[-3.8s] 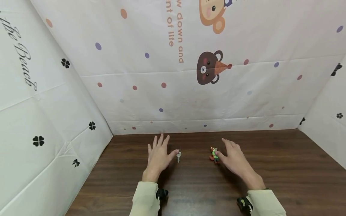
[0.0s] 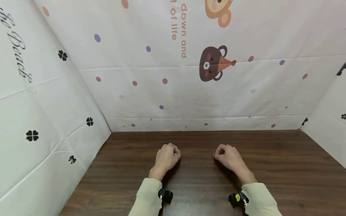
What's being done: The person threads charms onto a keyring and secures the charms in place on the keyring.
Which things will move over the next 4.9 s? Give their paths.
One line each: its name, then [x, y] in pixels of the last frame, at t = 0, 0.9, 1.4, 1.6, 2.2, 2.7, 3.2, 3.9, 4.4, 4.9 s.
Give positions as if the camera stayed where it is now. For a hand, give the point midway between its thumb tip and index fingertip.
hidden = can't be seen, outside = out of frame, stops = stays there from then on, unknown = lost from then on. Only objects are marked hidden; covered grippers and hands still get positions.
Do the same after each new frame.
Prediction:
silver key on a keyring: [176, 154] [189, 150] [193, 149] [195, 148] [198, 147] stops
colorful fox figure charm: hidden [209, 154] [201, 159] [198, 159] [198, 157] stops
left hand: [181, 157] [188, 147] [192, 147] [193, 146] [196, 146] [197, 145] [198, 145] [198, 144] stops
right hand: [219, 158] [214, 145] [204, 147] [201, 147] [201, 145] stops

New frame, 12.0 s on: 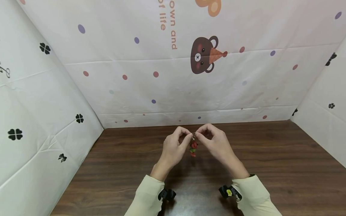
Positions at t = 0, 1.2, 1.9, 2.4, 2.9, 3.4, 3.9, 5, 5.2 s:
silver key on a keyring: [193, 137] [187, 136] [187, 136] [186, 135] [184, 134] [180, 136] [179, 136] [180, 145] [180, 146]
colorful fox figure charm: [193, 149] [188, 146] [190, 146] [186, 145] [188, 143] [195, 136] [198, 134] [200, 144] [199, 145]
left hand: [193, 135] [190, 132] [190, 132] [188, 131] [186, 130] [183, 130] [182, 133] [181, 140] [181, 142]
right hand: [197, 135] [192, 142] [191, 144] [193, 148] [195, 145] [202, 135] [206, 132] [205, 140] [204, 142]

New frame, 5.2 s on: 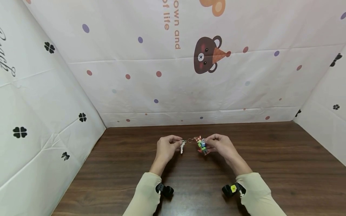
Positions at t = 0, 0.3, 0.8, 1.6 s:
colorful fox figure charm: [202, 145] [200, 148] [200, 151] [200, 153]
left hand: [183, 142] [182, 146] [183, 149] [183, 151]
right hand: [207, 142] [206, 146] [206, 149] [206, 151]

